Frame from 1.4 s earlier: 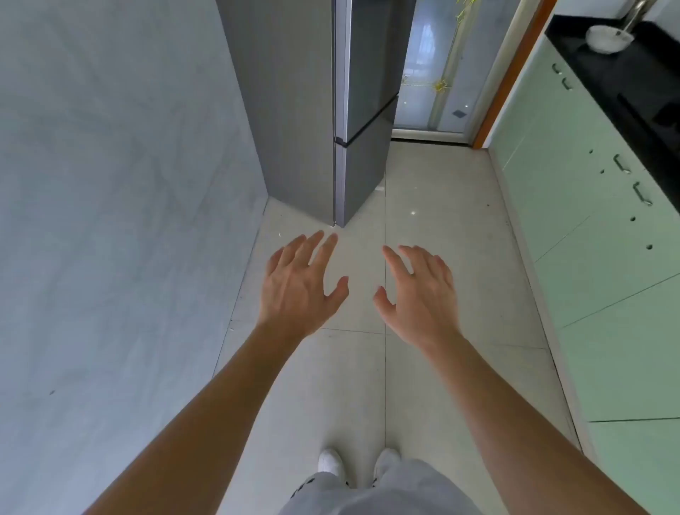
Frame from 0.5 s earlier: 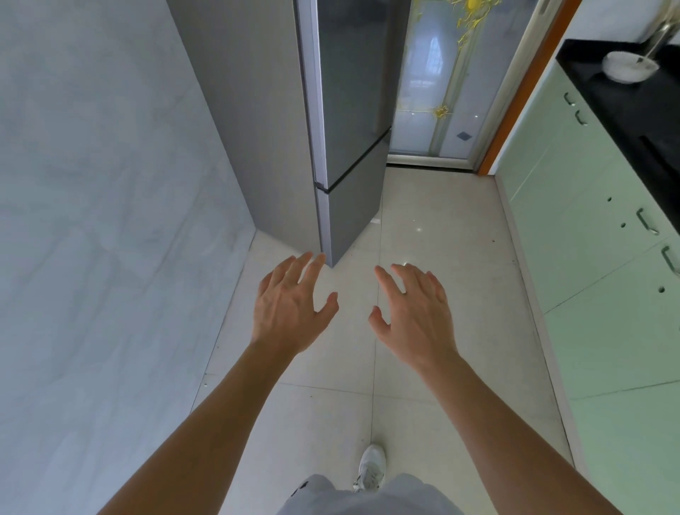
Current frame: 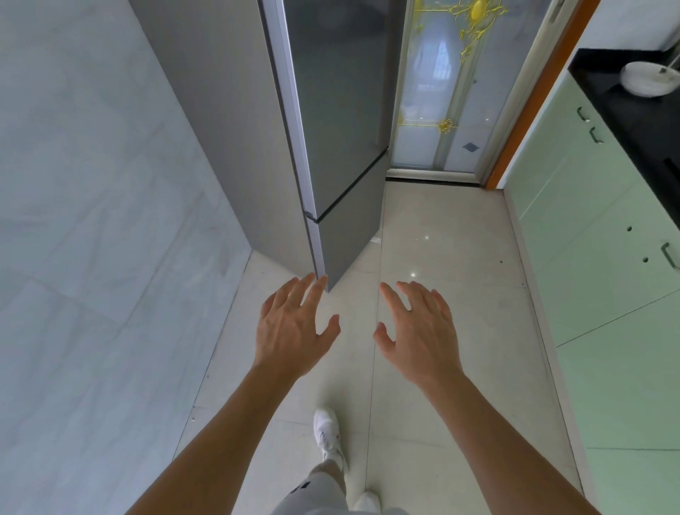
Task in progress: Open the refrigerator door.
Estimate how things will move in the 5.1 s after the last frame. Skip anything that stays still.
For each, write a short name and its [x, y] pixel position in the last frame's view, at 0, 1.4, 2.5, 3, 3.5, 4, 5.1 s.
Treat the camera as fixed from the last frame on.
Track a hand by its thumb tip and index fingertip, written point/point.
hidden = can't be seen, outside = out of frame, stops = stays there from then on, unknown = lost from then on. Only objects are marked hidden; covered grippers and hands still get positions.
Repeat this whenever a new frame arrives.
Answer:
gray upper refrigerator door: [340, 96] [340, 96] outside outside outside outside outside
left hand: [340, 316]/[322, 280] [325, 121]/[308, 110] [308, 21]/[275, 4] [322, 28]/[292, 13] [349, 57]/[347, 39] [422, 42]/[433, 7] [493, 19]/outside
right hand: [379, 329]/[390, 291] [360, 120]/[359, 102] outside outside outside [446, 45]/[451, 15] [530, 22]/outside

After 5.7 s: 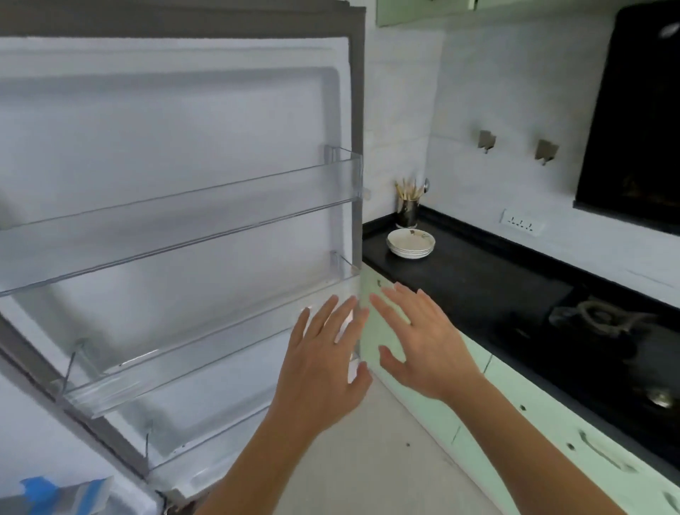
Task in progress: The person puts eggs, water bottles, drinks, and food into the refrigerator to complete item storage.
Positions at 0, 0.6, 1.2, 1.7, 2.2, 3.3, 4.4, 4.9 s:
left hand: [364, 362]/[363, 311] [568, 502]/[580, 440] outside unknown
right hand: [381, 346]/[377, 301] outside/[629, 478] outside unknown

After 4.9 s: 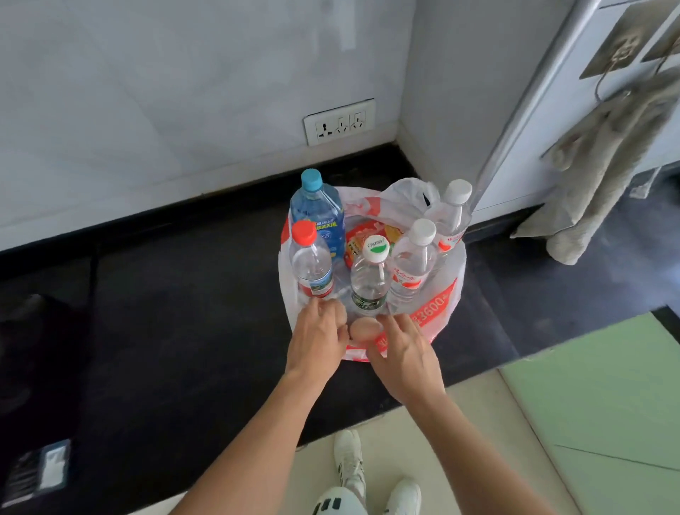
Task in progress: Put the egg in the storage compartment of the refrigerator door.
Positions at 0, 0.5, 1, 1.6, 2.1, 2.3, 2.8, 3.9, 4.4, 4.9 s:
light brown egg: [338, 313] [340, 311] [343, 314] [351, 332] [312, 338] [290, 354] outside hidden hidden hidden
light brown egg: [365, 329] [366, 332] [381, 331] [416, 333] [387, 329] [366, 322] [279, 497] hidden hidden hidden
left hand: [344, 330]/[339, 324] [356, 324]/[337, 302] [356, 325]/[342, 309] [386, 337]/[364, 329] [352, 334]/[332, 333] [324, 340]/[306, 344] outside unknown
right hand: [370, 348]/[378, 326] [348, 340]/[374, 327] [365, 330]/[384, 327] [384, 338]/[403, 339] [351, 336]/[373, 338] [330, 335]/[349, 326] outside unknown

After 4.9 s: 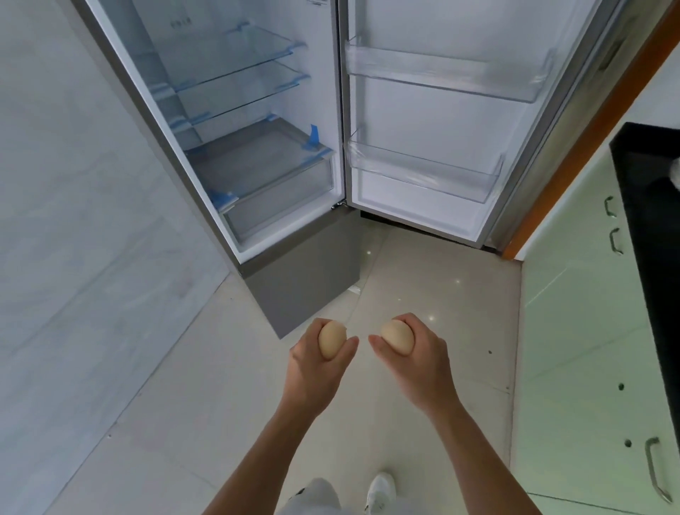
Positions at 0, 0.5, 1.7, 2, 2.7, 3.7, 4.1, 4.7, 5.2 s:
light brown egg: [331, 339] [313, 253] [378, 114] [395, 113] [395, 147] [395, 149] [397, 123] stops
light brown egg: [397, 337] [367, 261] [418, 141] [433, 141] [425, 168] [428, 173] stops
left hand: [355, 338]/[341, 339] [331, 256]/[320, 257] [386, 127]/[387, 120] [400, 127]/[394, 120] [396, 161]/[391, 156] [396, 161]/[392, 158] [399, 138]/[402, 132] [415, 160]/[425, 146] [432, 181]/[456, 168]
right hand: [370, 338]/[391, 339] [343, 255]/[361, 259] [404, 131]/[412, 129] [417, 136]/[434, 128] [413, 165]/[427, 164] [417, 170]/[429, 170] [435, 148]/[447, 146] [433, 172]/[446, 159] [445, 199]/[471, 192]

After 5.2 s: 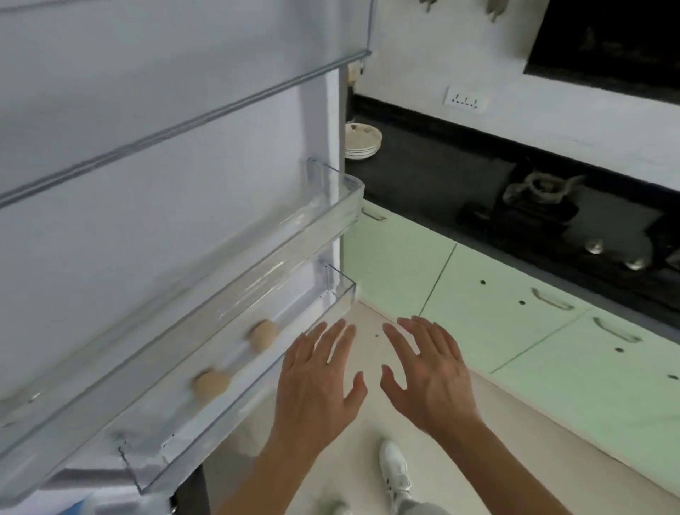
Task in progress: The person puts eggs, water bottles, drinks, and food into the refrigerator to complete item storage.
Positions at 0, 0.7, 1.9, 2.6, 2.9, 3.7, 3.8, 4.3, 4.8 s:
left hand: [360, 376]/[349, 330] outside/[620, 464] outside outside outside outside outside outside outside
right hand: [390, 368]/[393, 331] outside outside outside outside outside outside outside outside

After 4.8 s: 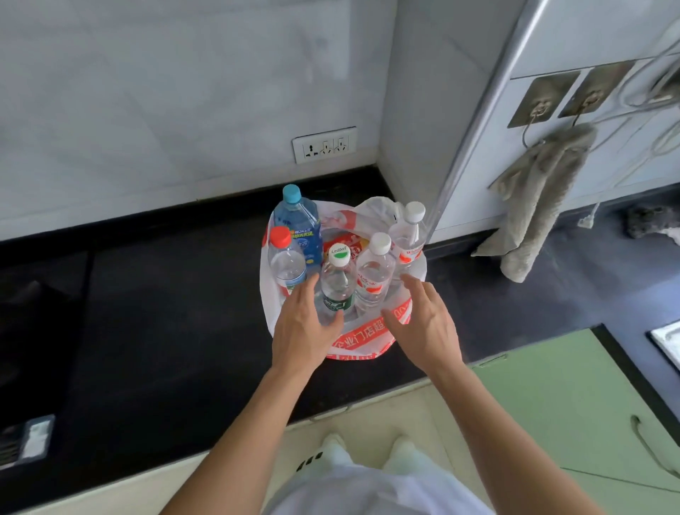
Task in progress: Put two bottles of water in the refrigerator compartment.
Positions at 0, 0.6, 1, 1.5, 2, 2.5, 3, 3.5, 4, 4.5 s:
green-label water bottle: [338, 282] [338, 283] [339, 274] [340, 254] [287, 276] [239, 482] outside hidden hidden hidden
white-capped water bottle with red and white label: [373, 274] [374, 271] [382, 267] [412, 239] [368, 243] [308, 359] outside outside hidden hidden
left hand: [346, 314]/[318, 274] [358, 296]/[329, 264] [362, 291]/[334, 263] [378, 269]/[342, 234] [333, 286]/[287, 256] [290, 450]/[228, 463] outside unknown
right hand: [384, 312]/[401, 276] [359, 282]/[388, 252] [365, 279]/[393, 249] [384, 250]/[403, 224] [338, 266]/[349, 237] [301, 425]/[283, 360] outside unknown

